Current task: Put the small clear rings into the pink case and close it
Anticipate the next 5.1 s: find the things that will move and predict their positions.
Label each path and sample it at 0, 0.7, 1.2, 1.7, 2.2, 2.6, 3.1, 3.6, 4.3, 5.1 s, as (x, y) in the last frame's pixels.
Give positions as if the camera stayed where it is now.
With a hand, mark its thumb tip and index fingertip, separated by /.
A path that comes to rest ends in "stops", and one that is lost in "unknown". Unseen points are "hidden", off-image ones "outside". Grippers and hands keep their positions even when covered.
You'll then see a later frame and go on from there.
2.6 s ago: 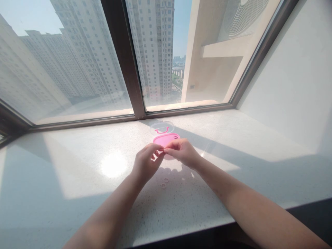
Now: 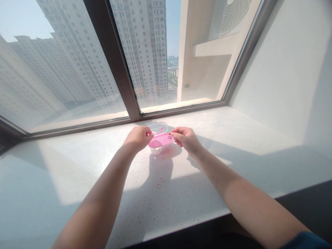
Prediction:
small clear ring: (161, 180) (159, 180) (158, 181) (152, 159) (152, 154) (148, 150) (149, 149) (150, 147) (149, 147) (145, 145)
small clear ring: (159, 185) hidden hidden (159, 179) (156, 155) (157, 150) (160, 145) (167, 136) stops
left hand: (152, 136)/(151, 137) (160, 187)/(156, 186) (153, 183)/(151, 186) (152, 160)/(151, 161) (152, 155)/(153, 156) (149, 150)/(149, 152) (148, 149)/(148, 149) (149, 150)/(151, 147) (149, 147)/(150, 150) (145, 146)/(146, 148)
right hand: (171, 134)/(170, 137) (165, 180)/(165, 176) (165, 181)/(168, 181) (164, 178)/(164, 182) (159, 160)/(156, 159) (162, 154)/(156, 152) (163, 146)/(162, 149) (168, 136)/(169, 140) (165, 138)/(165, 141) (166, 138)/(165, 140)

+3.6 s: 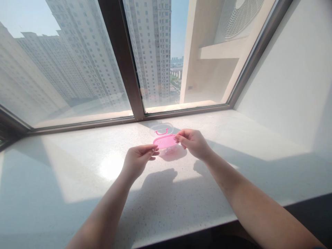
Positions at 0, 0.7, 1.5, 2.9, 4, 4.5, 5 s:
small clear ring: (175, 138) (173, 140) (173, 140) (170, 143) stops
right hand: (176, 137)/(176, 142) (172, 139)/(171, 142) (174, 139)/(172, 141) (172, 143)/(171, 147) stops

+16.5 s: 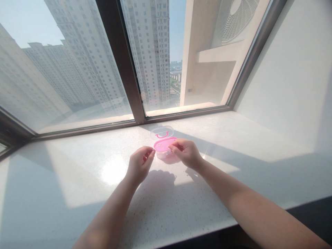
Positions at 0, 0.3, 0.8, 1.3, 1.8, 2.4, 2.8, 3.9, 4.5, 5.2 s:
small clear ring: (155, 150) (155, 150) (155, 150) (155, 150) (155, 150) (155, 151) (155, 150) (155, 151) (157, 152) (163, 156)
small clear ring: (169, 147) (169, 147) (169, 146) (169, 146) (169, 147) (169, 146) (169, 146) (169, 147) (168, 148) (165, 154)

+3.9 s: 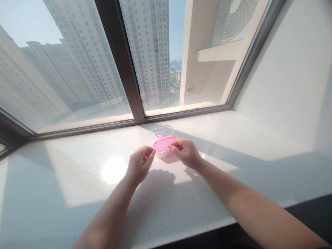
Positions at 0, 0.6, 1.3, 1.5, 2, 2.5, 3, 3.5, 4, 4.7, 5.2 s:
small clear ring: (155, 151) (156, 152) (162, 156) (162, 156) (162, 156) (163, 157) (163, 158) (163, 159) (157, 153) (157, 144) (160, 143)
small clear ring: (169, 146) (168, 148) (164, 154) (164, 154) (164, 154) (164, 156) (165, 156) (164, 156) (172, 140) (185, 131) (184, 132)
left hand: (154, 153)/(155, 155) (156, 154)/(156, 155) (161, 158)/(163, 160) (161, 158)/(164, 160) (162, 158)/(162, 160) (162, 159)/(162, 160) (160, 160)/(162, 161) (161, 161)/(162, 162) (155, 155)/(156, 156) (156, 146)/(156, 148) (158, 147)/(158, 149)
right hand: (170, 146)/(170, 152) (170, 148)/(169, 153) (165, 155)/(165, 159) (165, 155)/(165, 159) (166, 156)/(165, 159) (167, 157)/(165, 158) (167, 158)/(164, 157) (163, 158)/(158, 159) (175, 140)/(172, 140) (186, 130)/(185, 127) (185, 133)/(184, 128)

